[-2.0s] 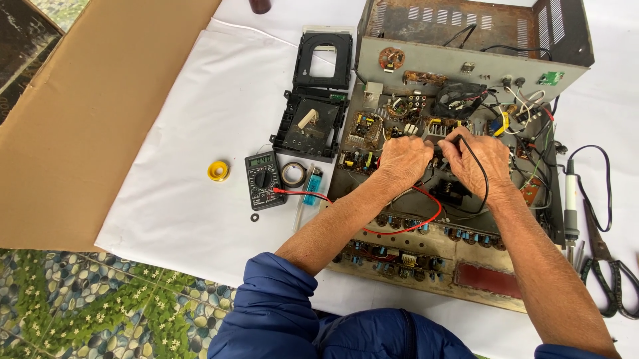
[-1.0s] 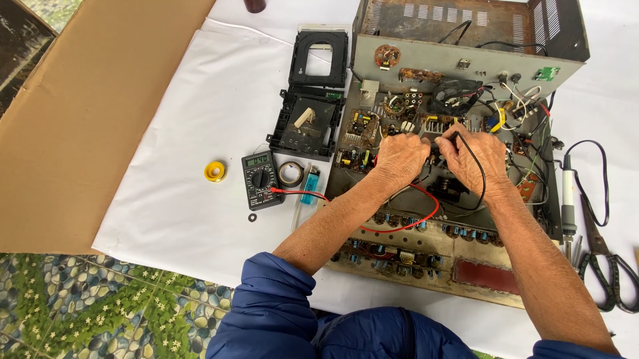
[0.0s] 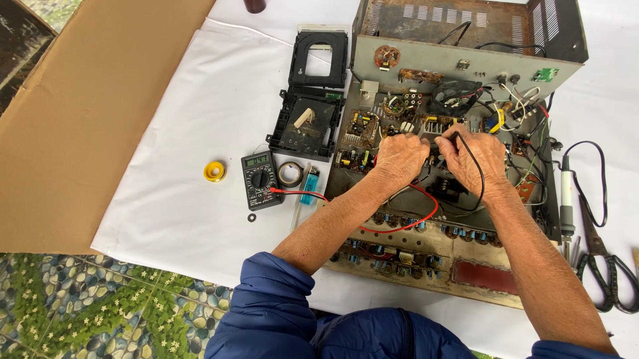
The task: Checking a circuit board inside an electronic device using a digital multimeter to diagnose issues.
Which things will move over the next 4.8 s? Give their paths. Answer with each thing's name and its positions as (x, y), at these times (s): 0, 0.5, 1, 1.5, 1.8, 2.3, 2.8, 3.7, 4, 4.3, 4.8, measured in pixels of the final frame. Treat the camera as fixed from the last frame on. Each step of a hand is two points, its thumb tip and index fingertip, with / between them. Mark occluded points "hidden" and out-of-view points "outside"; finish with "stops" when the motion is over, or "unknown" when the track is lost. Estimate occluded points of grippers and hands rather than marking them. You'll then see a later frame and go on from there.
left hand: (417, 153)/(417, 151) (417, 153)/(417, 150) (417, 154)/(417, 151) (418, 152)/(417, 151) (417, 153)/(417, 149) (415, 154)/(418, 148) (425, 153)/(425, 146) (428, 157)/(431, 147) stops

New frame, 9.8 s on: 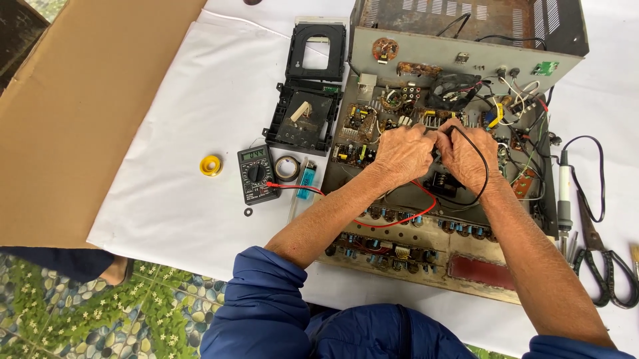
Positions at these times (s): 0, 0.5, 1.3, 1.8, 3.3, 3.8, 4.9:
red multimeter probe with lead: (434, 199) (435, 199) (432, 198) (421, 191) stops
black multimeter probe with lead: (450, 130) (452, 129) (470, 119) (467, 117) (451, 124) stops
left hand: (425, 155)/(427, 142) (425, 155)/(425, 144) (420, 147)/(418, 137) (394, 141)/(393, 133) (396, 148)/(395, 140) stops
right hand: (435, 131)/(447, 141) (435, 132)/(447, 139) (451, 118)/(461, 128) (445, 119)/(446, 129) (436, 134)/(441, 137) (437, 135)/(442, 138) (435, 143)/(446, 139)

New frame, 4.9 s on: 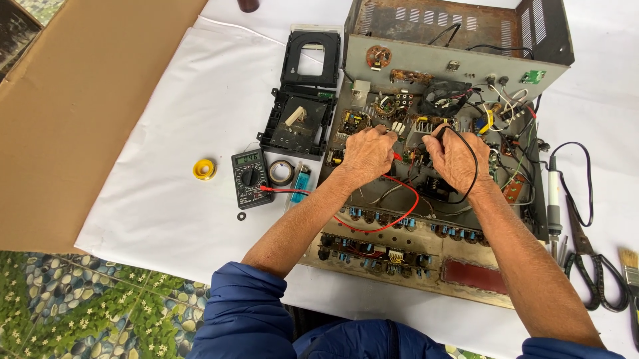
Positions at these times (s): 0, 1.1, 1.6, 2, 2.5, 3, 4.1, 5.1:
black multimeter probe with lead: (442, 130) (440, 130) (450, 140) (451, 143) (446, 144) (446, 145) (443, 147) (441, 151)
left hand: (390, 153)/(390, 143) (393, 160)/(390, 140) (396, 171)/(396, 140) stops
right hand: (428, 149)/(438, 145) (426, 141)/(438, 147) (433, 143)/(434, 149) (432, 145)/(444, 150) (441, 157)/(438, 141) (430, 147)/(439, 150) (430, 150)/(439, 150) (427, 153)/(437, 155)

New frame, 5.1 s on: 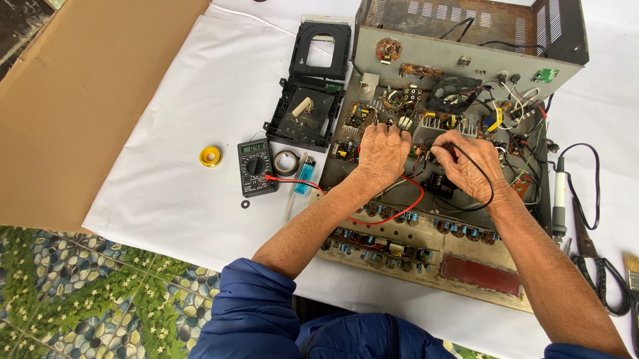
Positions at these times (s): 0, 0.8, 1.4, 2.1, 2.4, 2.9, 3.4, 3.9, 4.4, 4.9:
black multimeter probe with lead: (446, 147) (454, 143) (452, 142) (456, 131) (444, 121) (443, 129) (441, 130) (442, 130) (449, 125) (448, 127)
right hand: (432, 148)/(443, 151) (444, 144)/(448, 145) (439, 142)/(447, 141) (440, 135)/(449, 136) (432, 127)/(439, 129) (432, 131)/(442, 133) (428, 133)/(442, 137) (430, 133)/(440, 135) (435, 128)/(445, 130) (435, 128)/(443, 129)

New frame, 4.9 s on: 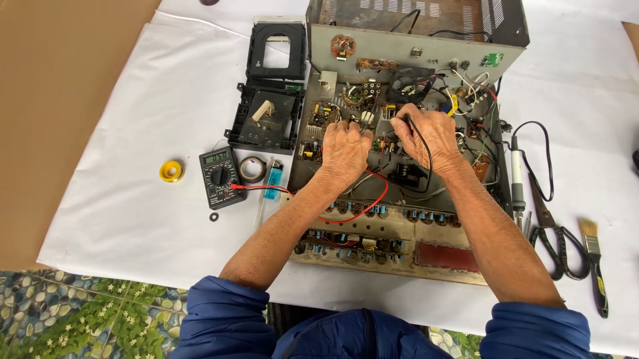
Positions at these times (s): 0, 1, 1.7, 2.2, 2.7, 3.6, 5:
black multimeter probe with lead: (406, 119) (402, 122) (398, 126) (399, 124) (401, 124) (394, 127) (395, 128)
right hand: (395, 121)/(403, 121) (388, 126)/(398, 126) (388, 130)/(397, 132) (386, 128)/(394, 128) (387, 127)/(396, 128) (381, 131)/(390, 133) (383, 131)/(392, 132)

